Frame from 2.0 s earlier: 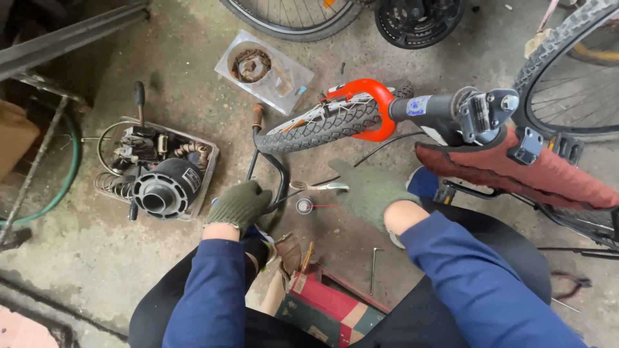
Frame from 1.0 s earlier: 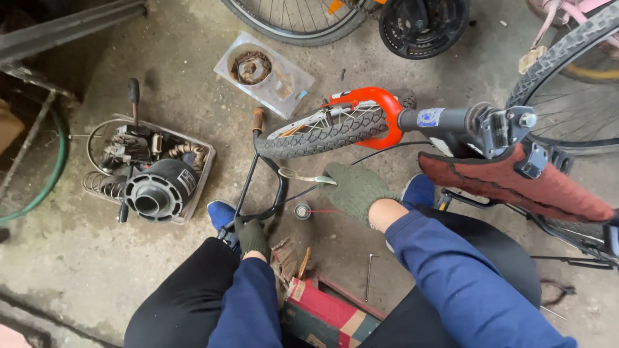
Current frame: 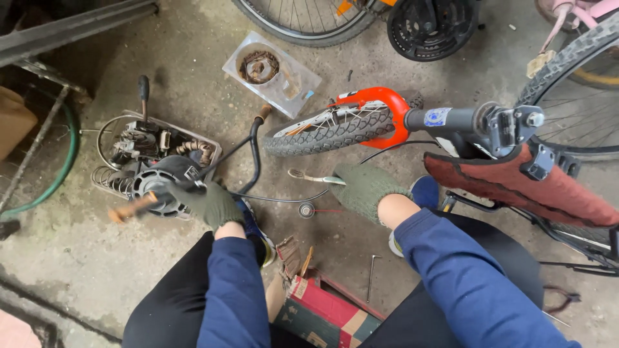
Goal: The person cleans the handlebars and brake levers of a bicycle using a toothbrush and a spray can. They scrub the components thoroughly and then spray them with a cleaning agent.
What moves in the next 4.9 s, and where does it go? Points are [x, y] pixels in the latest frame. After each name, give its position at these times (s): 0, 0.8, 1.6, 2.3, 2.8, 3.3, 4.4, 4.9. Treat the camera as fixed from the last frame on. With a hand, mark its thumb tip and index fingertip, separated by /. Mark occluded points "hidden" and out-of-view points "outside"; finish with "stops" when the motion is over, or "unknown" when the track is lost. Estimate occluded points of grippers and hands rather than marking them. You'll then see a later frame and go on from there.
toothbrush: [316, 178] [312, 178] [319, 187] [320, 188] [325, 169] [329, 161] [349, 108] [346, 118]
black handlebar with brown grips and brake lever: [235, 166] [223, 127] [285, 90] [314, 98] [321, 98] [334, 99] [318, 92] [318, 92]
left hand: [212, 177]/[170, 181] [226, 80]/[187, 55] [303, 110]/[298, 89] [328, 112]/[318, 71] [319, 123]/[321, 96] [331, 118]/[328, 105] [359, 138]/[332, 90] [347, 136]/[344, 111]
right hand: [328, 184]/[338, 173] [328, 190]/[338, 180] [346, 208]/[351, 196] [324, 197]/[342, 189] [340, 184]/[350, 170] [343, 175]/[348, 143] [346, 150]/[350, 129] [347, 191]/[355, 153]

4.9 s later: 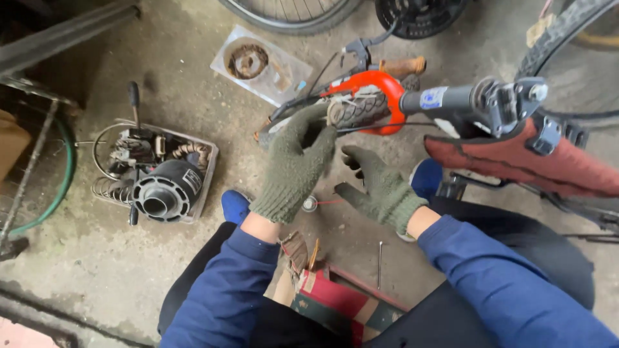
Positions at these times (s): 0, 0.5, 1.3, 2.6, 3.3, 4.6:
toothbrush: [334, 116] [323, 101] [330, 118] [326, 98] [275, 83] [305, 94]
long silver hex key: [379, 265] [379, 265] hidden [353, 172] [380, 130] [389, 136]
left hand: [335, 134]/[331, 109] [318, 124]/[317, 98] [325, 138]/[325, 115] [321, 117]/[323, 87] [276, 100]/[276, 87] [304, 108]/[303, 94]
right hand: [343, 189]/[349, 150] [367, 217]/[370, 216] [371, 94]/[399, 83] [383, 88]/[402, 78] [379, 161]/[379, 149] [392, 156]/[393, 143]

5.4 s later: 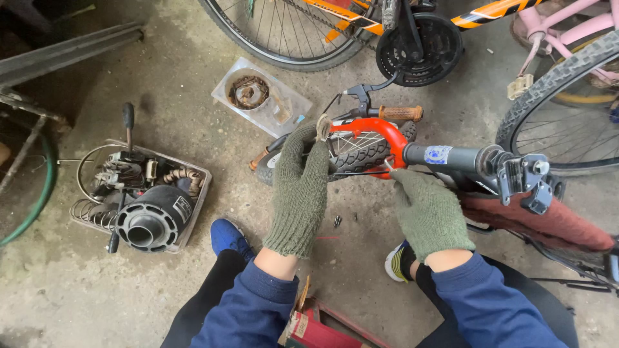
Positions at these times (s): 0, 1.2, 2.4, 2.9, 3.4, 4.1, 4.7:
toothbrush: [323, 129] [324, 130] [351, 180] [333, 196] [319, 231] [327, 198] [387, 188]
WD-40 spray can with red straw: [312, 240] [312, 240] [312, 240] [312, 240] [291, 236] [314, 225] [365, 222]
long silver hex key: [390, 166] [398, 163] [423, 192] stops
left hand: [321, 144]/[317, 128] [324, 143]/[320, 125] [365, 189]/[363, 179] [315, 244]/[309, 232] [296, 238]/[298, 222] [315, 235]/[308, 228] [341, 227]/[336, 180]
right hand: [399, 195]/[394, 170] [403, 192]/[403, 171] [346, 221]/[355, 196] [347, 223]/[346, 204] [343, 239]/[336, 221] [346, 220]/[345, 208] [374, 196]/[383, 187]

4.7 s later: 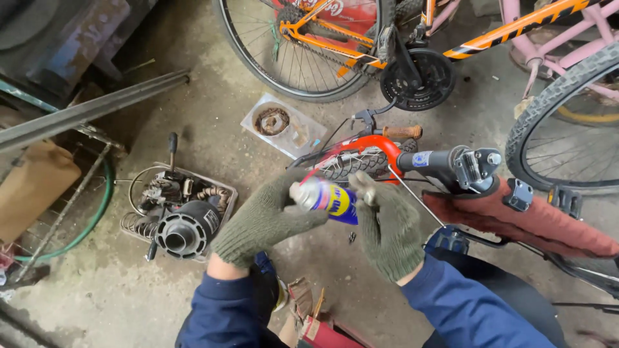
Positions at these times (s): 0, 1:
toothbrush: [365, 189] [382, 149]
left hand: [326, 220]/[324, 184] [330, 181]/[311, 145]
right hand: [354, 196]/[362, 188] [376, 189]/[370, 168]

